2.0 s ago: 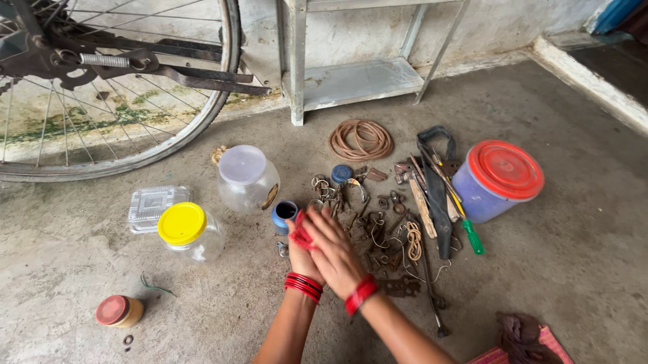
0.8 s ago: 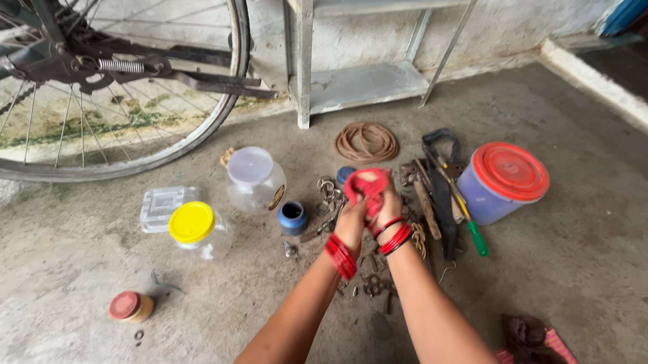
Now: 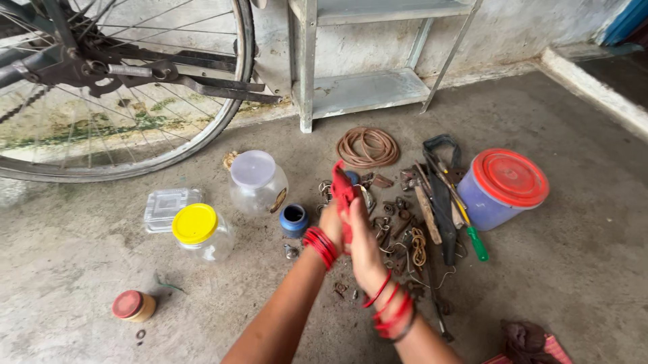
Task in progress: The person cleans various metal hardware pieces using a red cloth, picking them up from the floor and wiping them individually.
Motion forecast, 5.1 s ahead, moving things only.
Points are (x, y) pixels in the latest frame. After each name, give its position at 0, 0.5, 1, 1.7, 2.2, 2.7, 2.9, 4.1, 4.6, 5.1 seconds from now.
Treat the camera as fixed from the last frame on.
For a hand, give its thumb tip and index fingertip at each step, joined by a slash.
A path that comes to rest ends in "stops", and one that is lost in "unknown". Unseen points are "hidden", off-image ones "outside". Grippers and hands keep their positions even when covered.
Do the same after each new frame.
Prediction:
red cloth with heart pattern: (343, 195) (347, 201) (348, 205) (359, 230) (346, 236) (351, 237) (352, 237) hidden hidden hidden
left hand: (353, 195)/(363, 204) (352, 206)/(359, 208) (352, 213)/(363, 211) (336, 216)/(355, 212) (296, 213)/(343, 203) (298, 218)/(343, 212) (298, 218)/(345, 211) unknown
right hand: (365, 202)/(353, 194) (378, 194)/(348, 192) (367, 196)/(362, 185) (411, 204)/(390, 184) (391, 206)/(364, 197) (396, 212)/(383, 206) (405, 215)/(390, 210) (360, 222)/(360, 209) (369, 219)/(360, 214) (375, 219)/(368, 216)

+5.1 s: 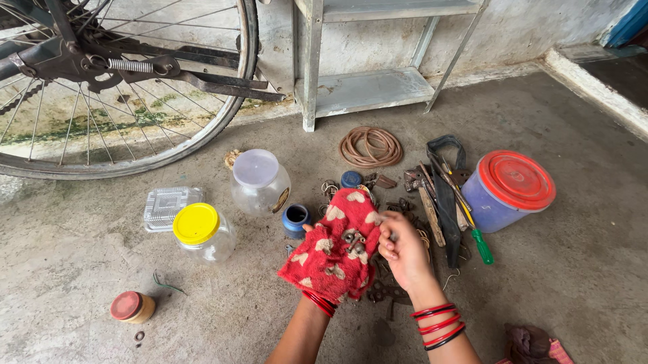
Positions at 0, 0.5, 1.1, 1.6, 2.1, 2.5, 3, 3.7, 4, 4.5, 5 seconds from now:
red cloth with heart pattern: hidden (334, 246) (334, 247) (334, 248) (332, 250) (337, 253) (343, 304) (331, 310) (331, 310) (299, 310) (300, 307)
handful of small metal nuts and bolts: hidden (356, 241) (356, 241) (356, 234) (385, 233) (407, 232) (388, 230) (350, 229) (325, 206) hidden hidden
right hand: (385, 222)/(377, 218) (367, 227)/(362, 226) (369, 235)/(365, 232) (364, 239)/(365, 226) (357, 237)/(355, 222) (422, 220)/(412, 212) (410, 218)/(392, 202) (353, 212)/(350, 211) (317, 207)/(313, 203) (282, 214)/(276, 207) (280, 217)/(276, 213)

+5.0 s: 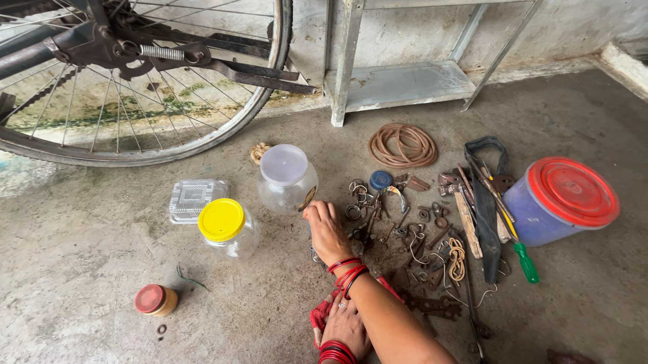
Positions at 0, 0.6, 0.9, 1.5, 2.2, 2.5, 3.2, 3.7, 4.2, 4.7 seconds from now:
red cloth with heart pattern: (326, 313) (325, 316) (325, 315) (328, 316) (366, 316) stops
left hand: (372, 326)/(370, 303) (374, 323)/(370, 298) (373, 324)/(372, 301) (373, 323)/(370, 306) (376, 315)/(377, 288) stops
right hand: (310, 219)/(307, 215) (318, 202)/(314, 198) (310, 213)/(310, 212) (303, 236)/(310, 207) (431, 228)/(420, 214) (436, 213)/(433, 209) (445, 213)/(443, 213) (442, 231)/(447, 223) (476, 215)/(471, 215) (409, 253)/(407, 245)

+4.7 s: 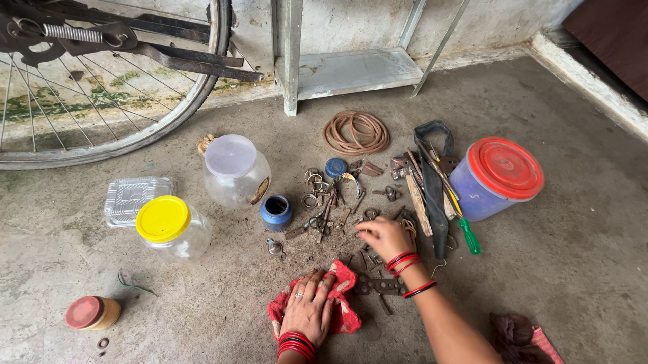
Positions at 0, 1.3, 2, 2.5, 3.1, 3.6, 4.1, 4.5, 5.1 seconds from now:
red cloth with heart pattern: (320, 301) (321, 303) (335, 226) (348, 240) (378, 250) (350, 258) (355, 234) (365, 226) (375, 194)
handful of metal rings and fittings: hidden hidden (426, 223) (412, 230) (391, 236) (373, 241) (355, 224) (354, 227) hidden
left hand: (331, 298)/(330, 274) (332, 299)/(331, 275) (306, 195)/(321, 188) (300, 214)/(341, 198) (347, 236)/(347, 209) (345, 221)/(360, 211) (329, 208)/(345, 195) (333, 209)/(351, 189) (385, 204)/(378, 180)
right hand: (363, 235)/(361, 227) (380, 208)/(381, 207) (448, 208)/(429, 203) (423, 205)/(410, 202) (377, 234)/(374, 216) (374, 217)/(365, 215) (414, 221)/(391, 211) (417, 213)/(400, 187) (386, 197)/(370, 176)

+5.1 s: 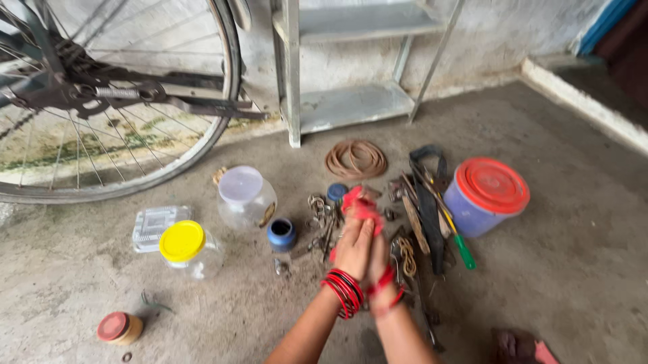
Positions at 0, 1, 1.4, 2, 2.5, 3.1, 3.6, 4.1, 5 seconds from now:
red cloth with heart pattern: (361, 210) (354, 233) (365, 241) (354, 250) (367, 252) (367, 246) (346, 235) (338, 238) (346, 250)
handful of metal rings and fittings: hidden hidden hidden hidden hidden hidden (340, 234) (341, 236) (354, 240)
left hand: (370, 219)/(364, 199) (323, 214)/(341, 202) (363, 236)/(360, 213) (344, 238)/(354, 224) (354, 244)/(366, 237) (328, 238)/(355, 226) (308, 236)/(338, 223) (315, 236)/(338, 223) (316, 234)/(342, 223)
right hand: (370, 212)/(356, 195) (373, 218)/(368, 201) (389, 208)/(374, 194) (378, 226)/(368, 210) (368, 237)/(358, 224) (385, 234)/(382, 214) (366, 259)/(363, 239) (389, 243)/(387, 226) (382, 241)/(381, 231)

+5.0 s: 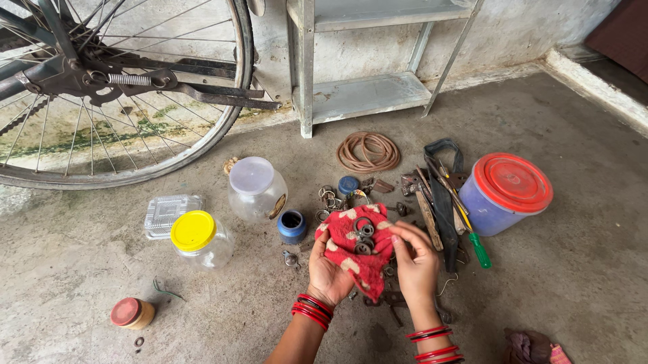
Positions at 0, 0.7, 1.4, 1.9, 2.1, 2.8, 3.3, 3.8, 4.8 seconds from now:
red cloth with heart pattern: (356, 246) (348, 247) (348, 239) (344, 233) (345, 234) (348, 237) (347, 237) (345, 271) (329, 284)
handful of metal rings and fittings: (364, 236) (356, 237) (359, 234) (359, 229) (359, 226) (357, 223) (354, 225) (404, 237) (352, 233)
left hand: (326, 229)/(353, 218) (320, 227)/(347, 216) (319, 221)/(347, 211) (318, 218)/(344, 206) (320, 219)/(350, 207) (319, 220)/(347, 209) (323, 221)/(351, 211) (333, 265)/(335, 258) (332, 304)/(331, 291)
right hand: (393, 238)/(393, 227) (359, 211)/(357, 206) (384, 204)/(381, 199) (358, 238)/(357, 218) (366, 230)/(363, 215) (378, 227)/(375, 223) (359, 231)/(358, 216) (419, 214)/(405, 216) (363, 215)/(355, 222)

